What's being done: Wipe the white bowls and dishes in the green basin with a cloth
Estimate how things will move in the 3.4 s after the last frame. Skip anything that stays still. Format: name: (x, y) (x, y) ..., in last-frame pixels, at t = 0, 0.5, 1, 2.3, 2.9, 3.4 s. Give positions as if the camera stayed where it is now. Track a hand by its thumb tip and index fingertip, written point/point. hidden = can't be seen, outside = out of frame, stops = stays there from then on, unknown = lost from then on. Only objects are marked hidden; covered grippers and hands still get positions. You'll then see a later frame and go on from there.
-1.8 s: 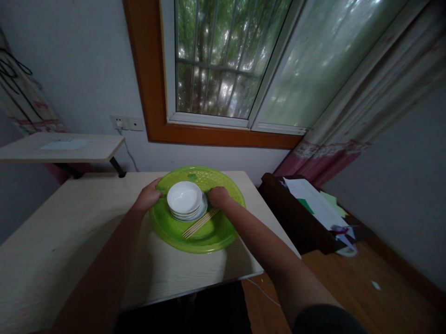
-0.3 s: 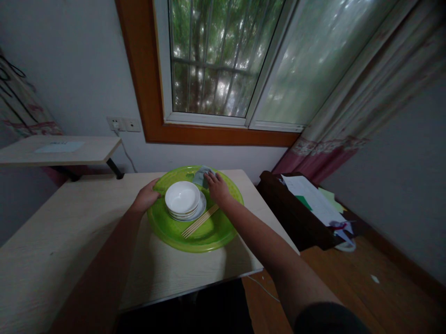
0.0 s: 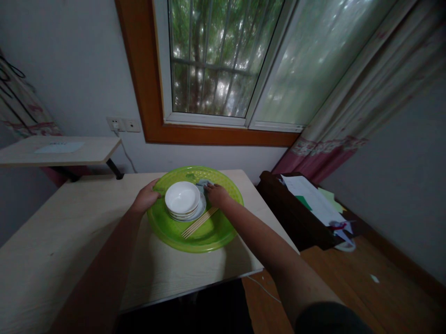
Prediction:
grey-blue cloth: (203, 185) (204, 185) (206, 181) (219, 193) (225, 206) (204, 184)
right hand: (209, 196)/(205, 195) (209, 195)/(206, 193) (212, 191)/(208, 188) (225, 196)/(226, 200) (229, 205)/(230, 206) (214, 190)/(209, 191)

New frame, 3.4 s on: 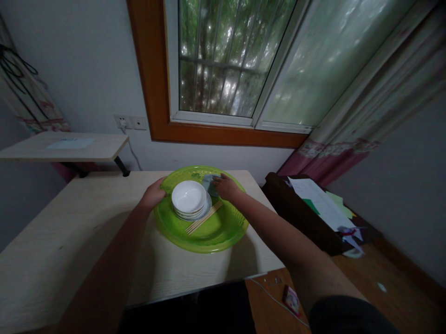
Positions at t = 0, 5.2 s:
grey-blue cloth: (210, 184) (204, 216)
right hand: (220, 190)/(214, 191) (195, 208)/(200, 222)

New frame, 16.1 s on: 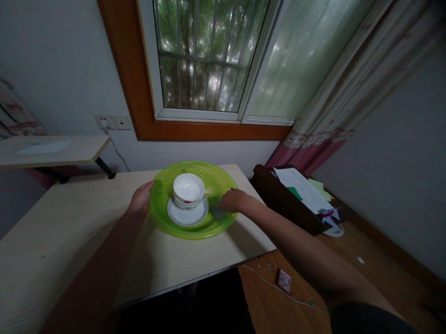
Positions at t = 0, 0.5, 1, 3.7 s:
grey-blue cloth: (218, 210) (189, 228) (214, 206) (208, 178)
right hand: (217, 207)/(224, 208) (186, 225)/(188, 233) (218, 207)/(217, 207) (216, 189)/(211, 189)

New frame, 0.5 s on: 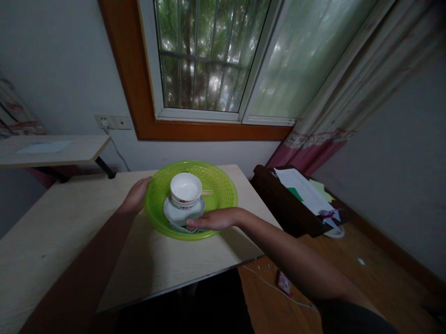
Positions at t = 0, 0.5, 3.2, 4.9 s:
green plastic basin: (192, 200) (190, 200) (187, 201) (180, 201)
grey-blue cloth: (188, 228) (213, 206) (208, 179) (209, 190)
right hand: (185, 225)/(187, 234) (217, 207)/(217, 207) (215, 189)/(211, 189) (209, 197)/(212, 197)

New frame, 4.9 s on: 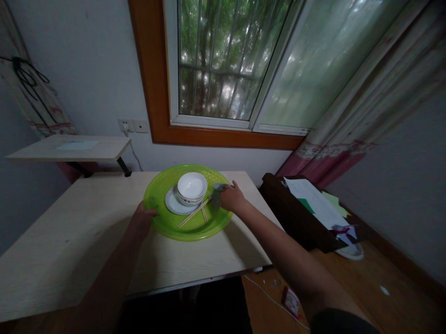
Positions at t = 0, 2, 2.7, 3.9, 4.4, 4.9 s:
grey-blue cloth: (217, 194) (215, 207) (204, 172) (207, 172) (216, 187) (212, 181)
left hand: (161, 211)/(162, 200) (160, 207)/(157, 195) (159, 196)/(161, 185) unknown
right hand: (216, 201)/(219, 202) (219, 205)/(218, 206) (212, 184)/(203, 181) (213, 186)/(206, 181) (218, 192)/(218, 195) unknown

